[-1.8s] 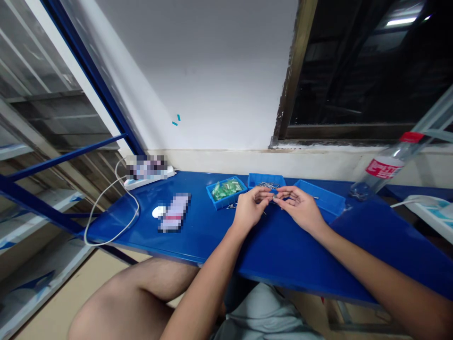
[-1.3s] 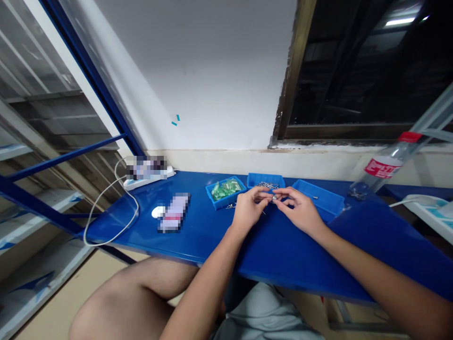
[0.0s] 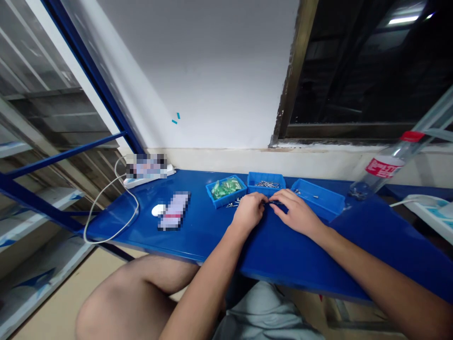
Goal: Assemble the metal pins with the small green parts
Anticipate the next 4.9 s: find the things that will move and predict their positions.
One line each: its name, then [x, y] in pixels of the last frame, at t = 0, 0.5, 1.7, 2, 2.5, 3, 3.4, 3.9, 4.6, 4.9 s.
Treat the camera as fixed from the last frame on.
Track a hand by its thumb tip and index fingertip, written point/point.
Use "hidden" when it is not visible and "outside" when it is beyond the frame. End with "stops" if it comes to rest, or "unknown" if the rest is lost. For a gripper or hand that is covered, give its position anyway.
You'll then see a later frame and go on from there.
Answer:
left hand: [259, 206]/[269, 203] [263, 208]/[269, 204] [268, 200]/[274, 189] [268, 195]/[272, 185] [270, 197]/[271, 194] [266, 200]/[269, 191] [273, 198]/[273, 199] [266, 198]/[271, 188] [273, 211]/[275, 204] [268, 206]/[271, 205]
right hand: [273, 205]/[268, 203] [272, 209]/[268, 207] [271, 199]/[272, 197] [272, 197]/[272, 191] [272, 199]/[270, 195] [271, 201]/[271, 195] [272, 199]/[270, 196] [271, 198]/[274, 194] [295, 189]/[294, 190] [291, 189]/[292, 190]

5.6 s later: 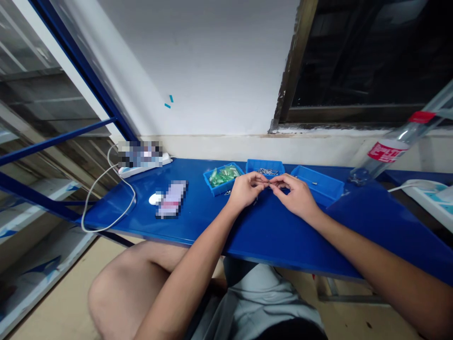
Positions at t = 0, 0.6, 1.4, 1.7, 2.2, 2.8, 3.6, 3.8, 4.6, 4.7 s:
small metal pin: [268, 184] [273, 185] [270, 185] [272, 185] [268, 185] [269, 185] [270, 184] [270, 183] [262, 177] [262, 176]
left hand: [267, 186]/[267, 183] [274, 185]/[274, 186] [264, 189]/[269, 182] [272, 186]/[269, 192] [265, 189]/[269, 183] [271, 186]/[270, 188] [265, 188]/[267, 170] [265, 187]/[269, 171] [263, 178]/[260, 165] [263, 176]/[259, 164]

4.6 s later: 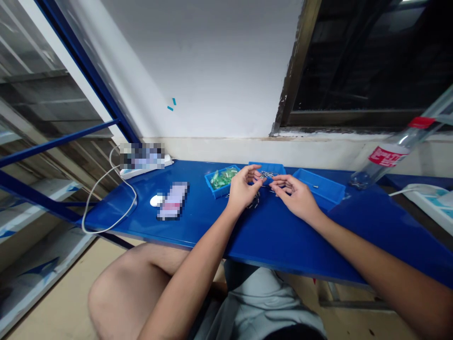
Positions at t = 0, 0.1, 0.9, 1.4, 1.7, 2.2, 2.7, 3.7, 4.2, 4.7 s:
small metal pin: hidden hidden hidden hidden hidden hidden [265, 190] [272, 184] stops
left hand: [265, 180]/[261, 168] [265, 179]/[261, 167] [267, 187]/[270, 175] [264, 184]/[269, 176] [266, 182]/[268, 175] [264, 176]/[267, 176] [265, 179]/[268, 178] [272, 187]/[273, 185] [270, 190]/[271, 192] [269, 190]/[273, 192]
right hand: [274, 186]/[272, 181] [273, 186]/[272, 181] [271, 189]/[273, 183] [298, 175]/[299, 176] [286, 181]/[284, 180] [263, 207]/[251, 203] [268, 196]/[262, 196] [274, 189]/[271, 183] stops

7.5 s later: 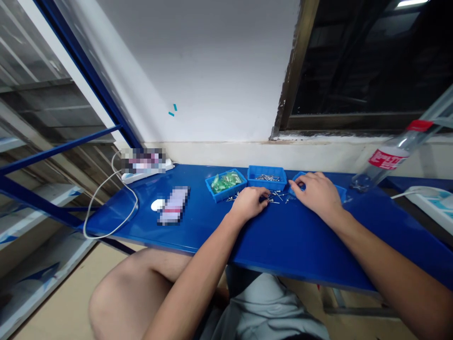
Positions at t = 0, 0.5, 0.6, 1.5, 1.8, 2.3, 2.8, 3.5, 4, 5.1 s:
left hand: [267, 202]/[272, 196] [264, 195]/[271, 188] [265, 193]/[271, 185] [269, 193]/[270, 176] [270, 198]/[269, 172] [270, 191]/[268, 175] [272, 191]/[272, 191] [269, 195]/[268, 187] [265, 194]/[270, 192] [267, 194]/[272, 186]
right hand: [291, 183]/[296, 188] [274, 194]/[270, 193] [273, 195]/[271, 196] [271, 196]/[269, 192] [272, 194]/[273, 195] [272, 195]/[270, 200] [273, 194]/[270, 195] [275, 191]/[273, 186] [273, 194]/[270, 196] [275, 190]/[273, 189]

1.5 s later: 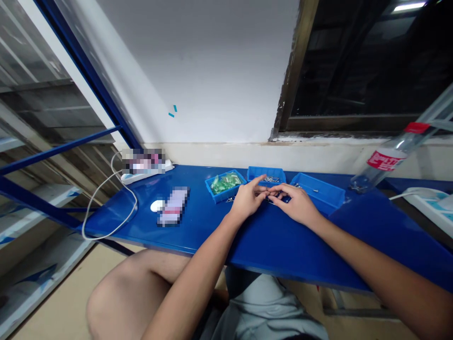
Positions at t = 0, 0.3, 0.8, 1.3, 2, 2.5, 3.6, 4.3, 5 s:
left hand: [269, 194]/[269, 177] [269, 199]/[269, 173] [270, 192]/[268, 176] [272, 193]/[272, 192] [269, 196]/[267, 188] [265, 195]/[269, 193] [266, 195]/[272, 188] [268, 203]/[274, 172] [269, 196]/[272, 193]

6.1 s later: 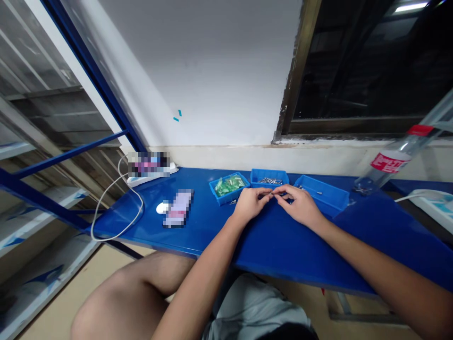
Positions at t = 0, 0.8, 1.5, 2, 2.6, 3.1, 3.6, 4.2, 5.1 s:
small metal pin: [273, 194] [277, 193] [273, 194] [277, 196] [274, 194] [274, 195] [272, 195] [272, 195] [283, 185]
right hand: [276, 196]/[273, 194] [278, 197]/[274, 193] [275, 195]/[276, 193] [277, 197]/[274, 194] [274, 197]/[275, 192] [275, 196]/[272, 193] [273, 198]/[274, 192] [276, 196]/[272, 194] [286, 189]/[280, 182]

